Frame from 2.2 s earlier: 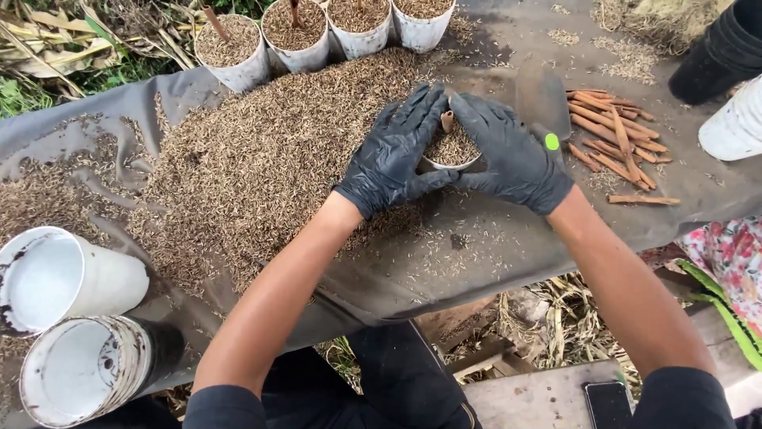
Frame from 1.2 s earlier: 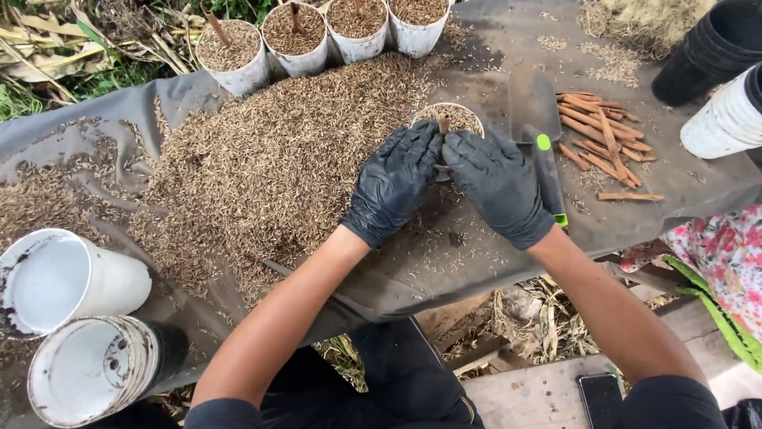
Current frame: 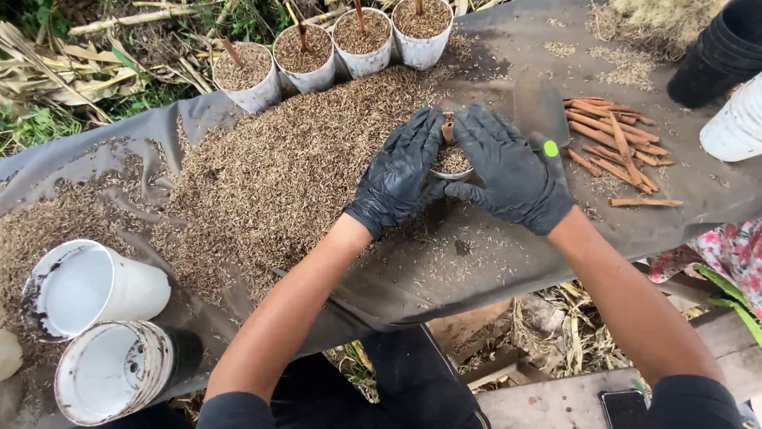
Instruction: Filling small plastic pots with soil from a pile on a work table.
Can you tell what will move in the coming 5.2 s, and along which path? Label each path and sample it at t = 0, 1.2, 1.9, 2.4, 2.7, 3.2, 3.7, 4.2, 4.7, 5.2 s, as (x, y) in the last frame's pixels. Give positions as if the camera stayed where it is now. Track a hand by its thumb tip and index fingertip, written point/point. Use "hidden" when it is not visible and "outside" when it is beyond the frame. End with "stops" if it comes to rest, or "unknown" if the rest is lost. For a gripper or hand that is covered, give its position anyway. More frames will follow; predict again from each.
left hand: (434, 170)/(445, 118) (448, 190)/(450, 131) (450, 188)/(450, 141) (444, 181)/(447, 153) (445, 185)/(436, 120) (453, 175)/(440, 108) (452, 193)/(453, 126) (443, 194)/(451, 127) (447, 186)/(442, 145) (449, 189)/(461, 160)
right hand: (444, 198)/(453, 119) (443, 191)/(452, 129) (448, 189)/(458, 138) (449, 182)/(450, 149) (443, 193)/(468, 128) (441, 176)/(458, 107) (449, 186)/(457, 120) (441, 188)/(450, 129) (446, 183)/(444, 158) (468, 178)/(460, 158)

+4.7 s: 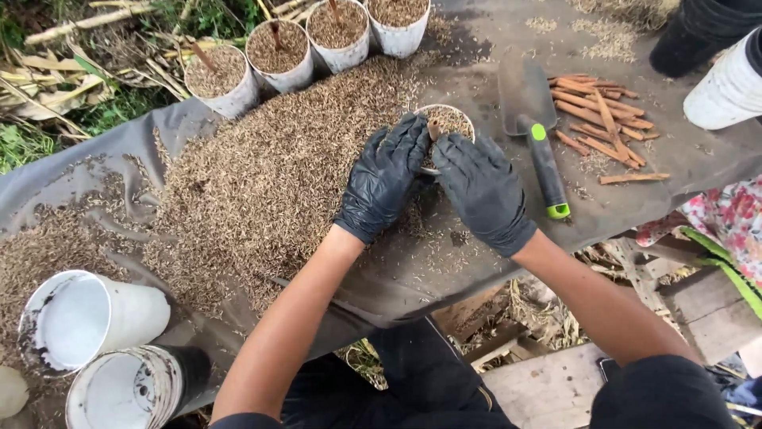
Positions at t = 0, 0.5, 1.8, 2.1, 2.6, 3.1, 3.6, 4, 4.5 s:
left hand: (438, 179)/(430, 139) (440, 183)/(451, 154) (438, 189)/(436, 120) (442, 185)/(437, 110) (439, 170)/(431, 120) (430, 170)/(429, 128) (434, 184)/(432, 140) (435, 184)/(421, 110) (432, 181)/(431, 110)
right hand: (437, 176)/(433, 151) (459, 171)/(449, 151) (433, 184)/(428, 107) (436, 182)/(435, 112) (438, 179)/(440, 135) (439, 174)/(439, 143) (443, 171)/(440, 141) (444, 188)/(452, 112) (435, 181)/(434, 109)

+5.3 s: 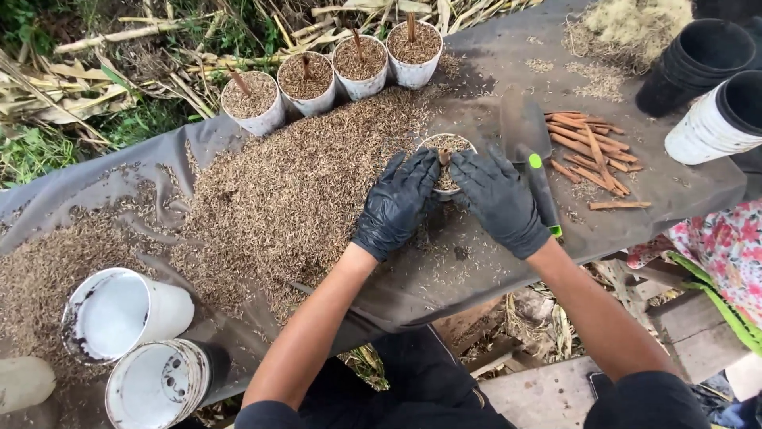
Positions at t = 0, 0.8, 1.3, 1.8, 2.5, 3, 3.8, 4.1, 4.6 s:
left hand: (436, 200)/(440, 165) (451, 189)/(445, 171) (444, 207)/(449, 182) (447, 203)/(437, 151) (453, 208)/(443, 129) (449, 201)/(441, 137) (448, 201)/(438, 142) (447, 203)/(446, 147) (437, 201)/(441, 159)
right hand: (452, 198)/(447, 163) (456, 192)/(446, 172) (452, 191)/(447, 175) (443, 196)/(458, 140) (446, 202)/(447, 144) (452, 201)/(456, 148) (445, 198)/(452, 140) (438, 199)/(442, 144) (450, 201)/(450, 170)

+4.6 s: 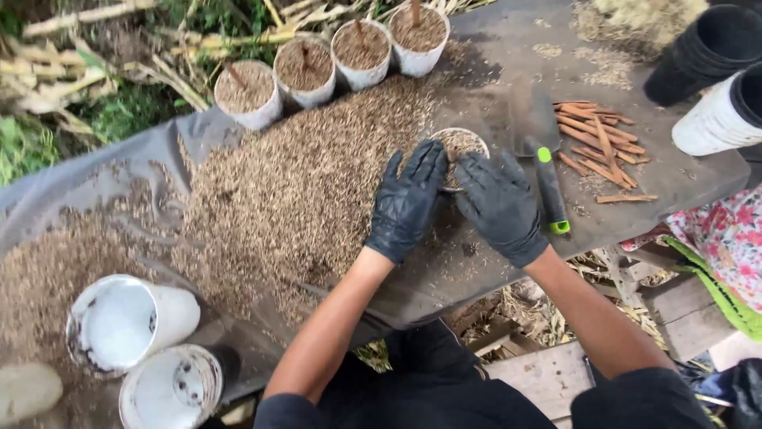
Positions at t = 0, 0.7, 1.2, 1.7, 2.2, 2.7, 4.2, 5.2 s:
left hand: (443, 198)/(448, 155) (347, 206)/(323, 173) (343, 207)/(317, 174) (349, 209)/(316, 176) (350, 211)/(319, 177) (349, 212)/(319, 177) (353, 212)/(320, 177) (415, 205)/(382, 153)
right hand: (457, 198)/(457, 167) (339, 181)/(360, 194) (388, 148)/(384, 145) (428, 137)/(420, 133) (433, 130)/(431, 133) (473, 134)/(469, 135) (429, 127)/(421, 137) (461, 189)/(468, 126)

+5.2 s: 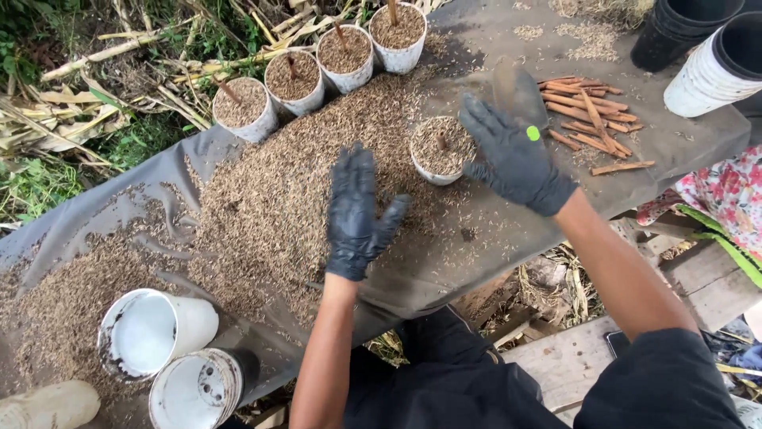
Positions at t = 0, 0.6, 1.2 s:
left hand: (406, 193)/(369, 147) (464, 181)/(436, 118) (443, 179)/(419, 121)
right hand: (451, 175)/(452, 113) (448, 194)/(447, 119) (457, 180)/(456, 116)

